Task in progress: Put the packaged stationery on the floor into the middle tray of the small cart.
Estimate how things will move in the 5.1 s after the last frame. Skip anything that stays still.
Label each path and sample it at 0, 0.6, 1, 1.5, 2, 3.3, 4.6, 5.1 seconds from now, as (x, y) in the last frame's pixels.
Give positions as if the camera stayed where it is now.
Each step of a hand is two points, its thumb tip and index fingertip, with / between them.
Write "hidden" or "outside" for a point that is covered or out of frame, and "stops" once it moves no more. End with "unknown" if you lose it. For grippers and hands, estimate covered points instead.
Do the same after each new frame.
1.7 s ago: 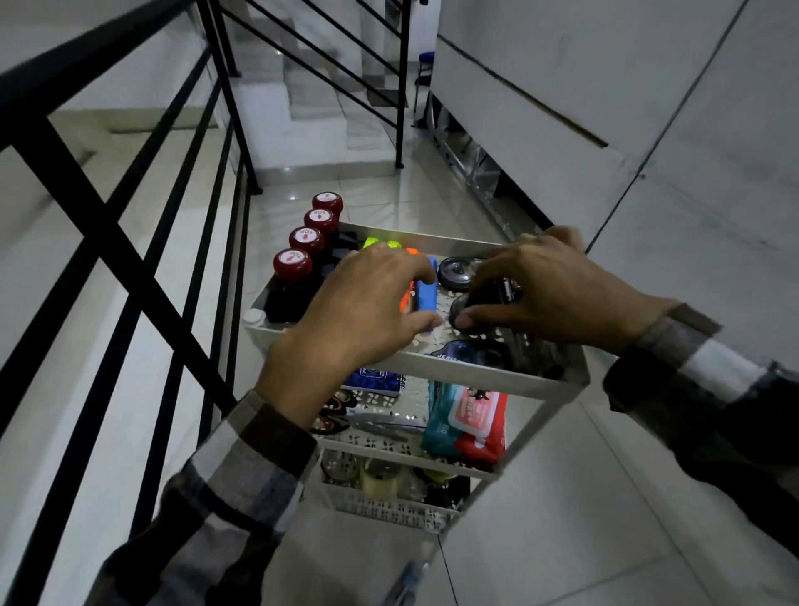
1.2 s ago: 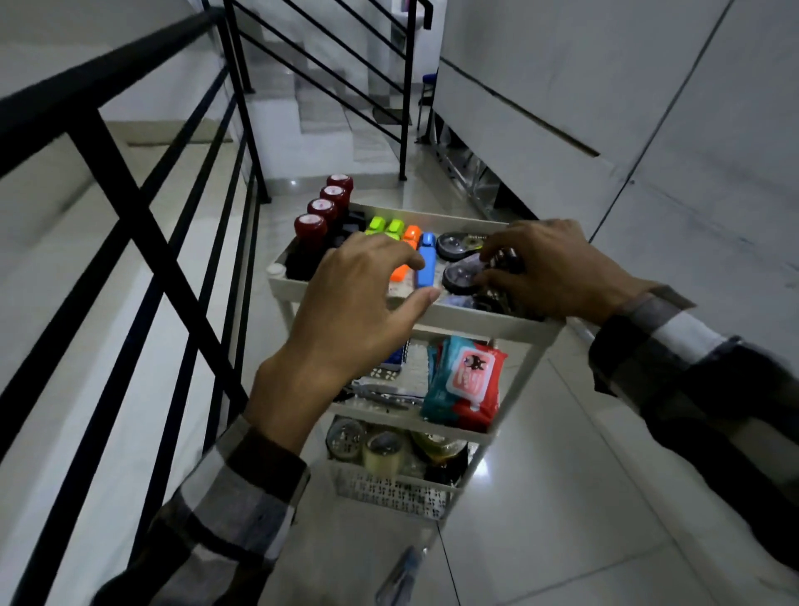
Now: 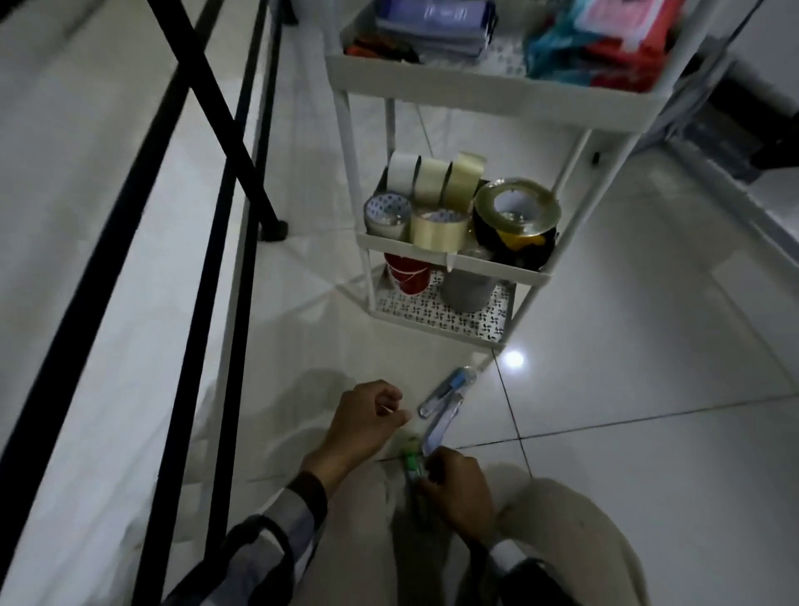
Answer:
packaged green cutter: (415, 475) (415, 483) (437, 445) (458, 416) (473, 323) (503, 58) hidden hidden
blue stationery in clear packets: (444, 402) (453, 394) (441, 384) (446, 369) (475, 283) outside (531, 8) (532, 12)
teal and red wet wipes pack: (602, 40) (602, 40) (602, 40) (602, 40) (602, 40) (602, 40) (619, 12) (622, 13)
left hand: (407, 414)/(400, 402) (451, 419)/(438, 388) (441, 397)/(431, 397) (449, 403)/(458, 396) (461, 304)/(480, 289) outside/(470, 1) (520, 67)/(536, 26) (493, 29)/(497, 59)
right hand: (411, 479)/(421, 475) (432, 479)/(436, 470) (452, 445)/(454, 436) (471, 382)/(470, 380) (502, 282)/(488, 269) outside (543, 69)/(550, 49) (547, 64)/(549, 52)

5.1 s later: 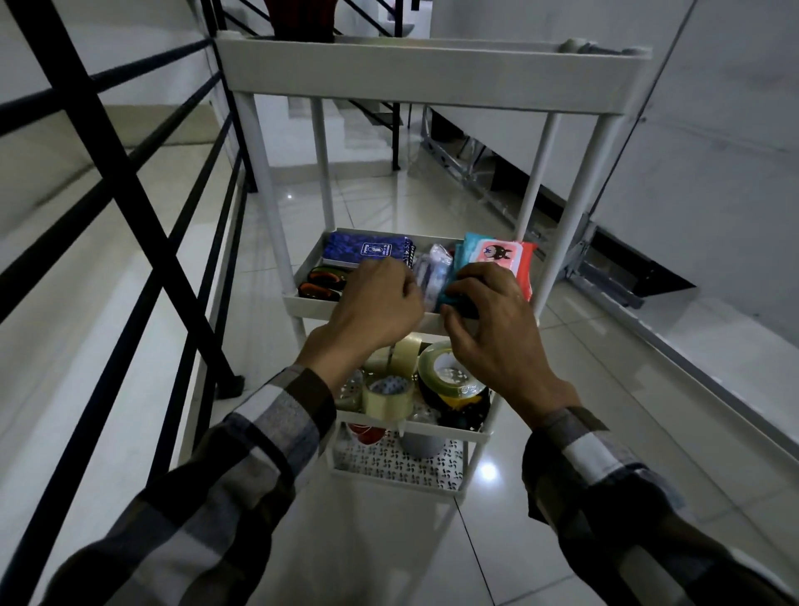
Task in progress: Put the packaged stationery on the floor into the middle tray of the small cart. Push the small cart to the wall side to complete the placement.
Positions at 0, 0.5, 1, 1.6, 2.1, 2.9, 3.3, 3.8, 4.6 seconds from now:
left hand: (408, 283)/(414, 298) (439, 301)/(439, 263) (436, 282)/(441, 272) (401, 441)/(407, 400) (403, 436)/(402, 386) (415, 560)/(386, 468) outside/(363, 545) unknown
right hand: (448, 309)/(450, 295) (446, 309)/(450, 294) (449, 308)/(450, 297) (449, 315)/(452, 299) (445, 315)/(451, 297) outside/(514, 513) outside/(530, 567) unknown

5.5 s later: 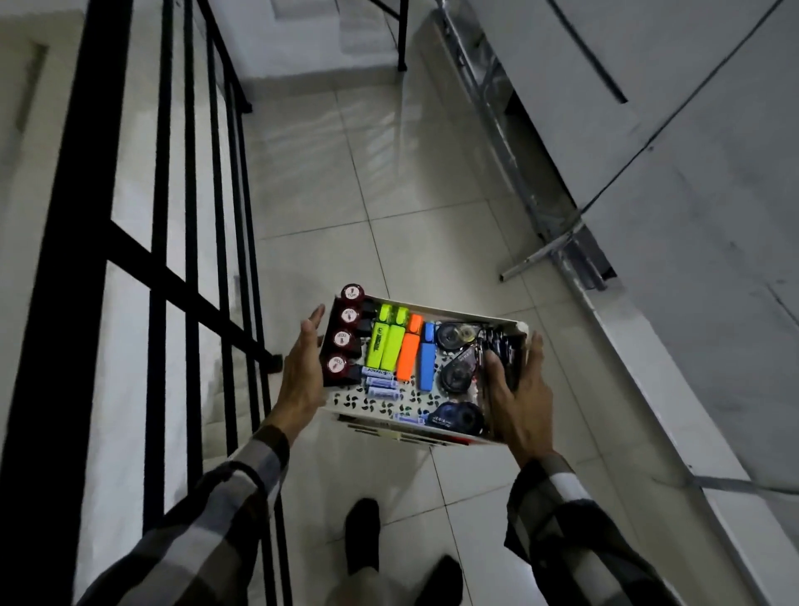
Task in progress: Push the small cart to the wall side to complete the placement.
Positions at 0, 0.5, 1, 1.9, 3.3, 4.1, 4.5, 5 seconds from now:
white tiered cart: (422, 372) (423, 377) (441, 372) (505, 361) (651, 349) (746, 366) (786, 373) (795, 362)
left hand: (307, 316)/(318, 300) (340, 333)/(342, 305) (375, 344)/(366, 313) (486, 335)/(461, 304) (673, 300)/(648, 279) (797, 286)/(777, 276) outside outside
right hand: (490, 353)/(532, 330) (475, 379)/(539, 334) (506, 375)/(561, 328) (593, 363)/(644, 312) (778, 356)/outside outside outside outside

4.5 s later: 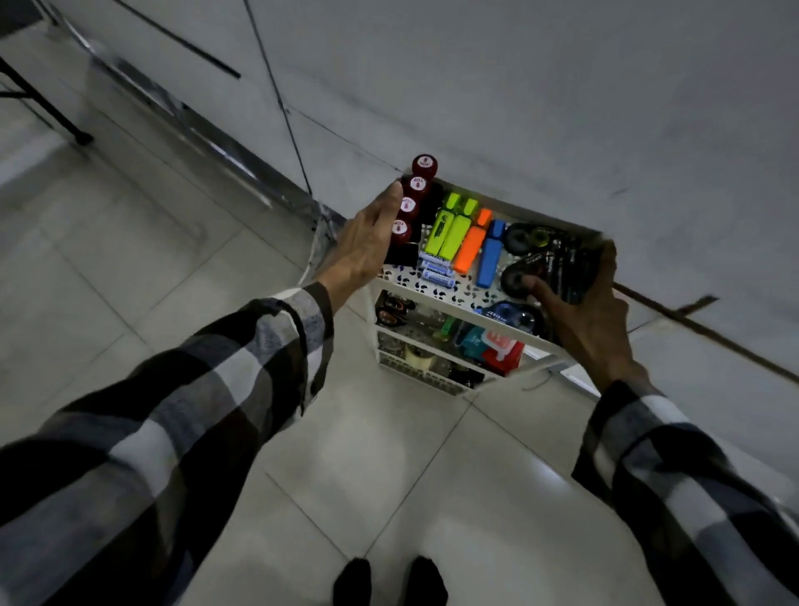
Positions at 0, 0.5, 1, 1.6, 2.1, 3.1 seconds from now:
white tiered cart: (468, 287) (467, 268) (476, 250) (468, 234) (477, 233) (444, 249)
left hand: (397, 182)/(408, 179) (414, 150)/(435, 161) (446, 119)/(463, 156) (413, 113)/(431, 130) (425, 119)/(436, 137) (390, 136)/(388, 121)
right hand: (526, 278)/(601, 238) (522, 264)/(607, 240) (522, 253)/(621, 242) (519, 214)/(598, 189) (542, 214)/(609, 194) (511, 227)/(568, 228)

